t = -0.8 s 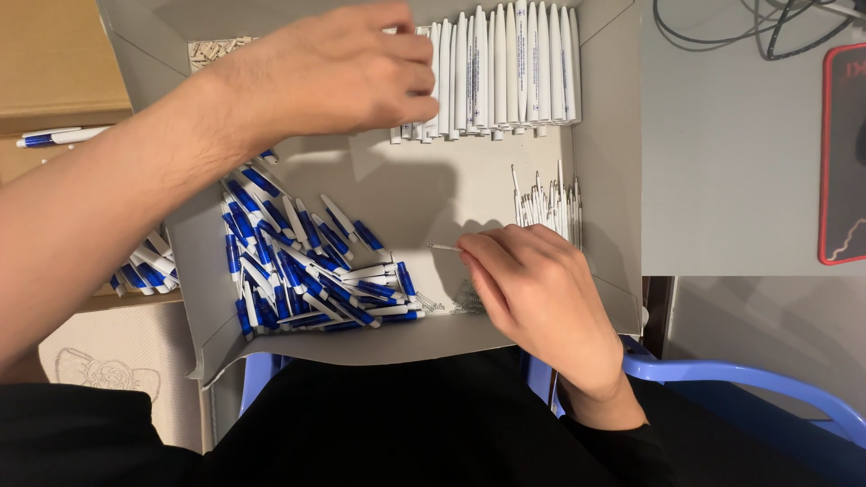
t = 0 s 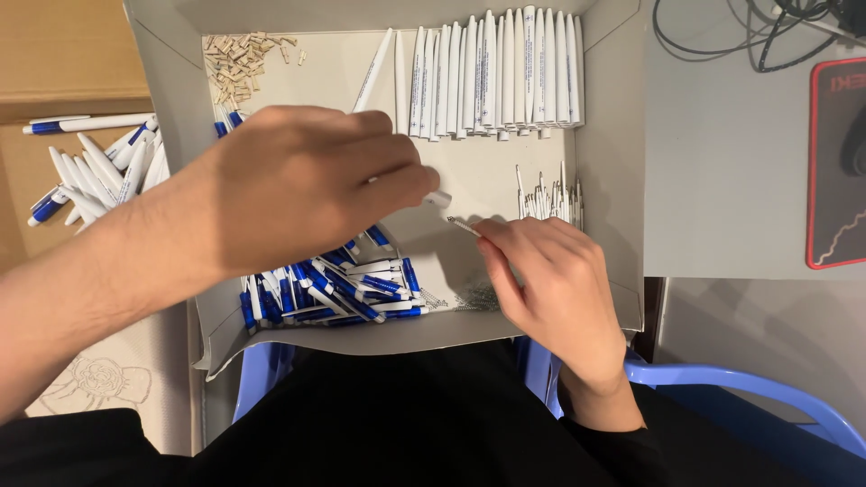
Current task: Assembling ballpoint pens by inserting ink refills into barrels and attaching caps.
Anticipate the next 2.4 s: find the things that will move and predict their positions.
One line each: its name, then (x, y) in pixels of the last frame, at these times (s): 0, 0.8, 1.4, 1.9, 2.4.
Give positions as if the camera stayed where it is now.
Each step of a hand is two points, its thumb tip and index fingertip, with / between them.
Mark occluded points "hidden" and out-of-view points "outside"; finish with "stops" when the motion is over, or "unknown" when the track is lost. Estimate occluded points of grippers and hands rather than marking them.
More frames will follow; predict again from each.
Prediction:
white pen barrel: (417, 191) (435, 228) (427, 256) (448, 275) (466, 236)
left hand: (393, 165)/(414, 184) (427, 235)/(434, 225) (434, 272)/(432, 249) (438, 289)/(433, 267) (201, 69)/(229, 74)
right hand: (489, 237)/(480, 231) (506, 241)/(479, 220) (460, 256)/(459, 236) (454, 276)/(453, 264) (467, 244)/(471, 242)

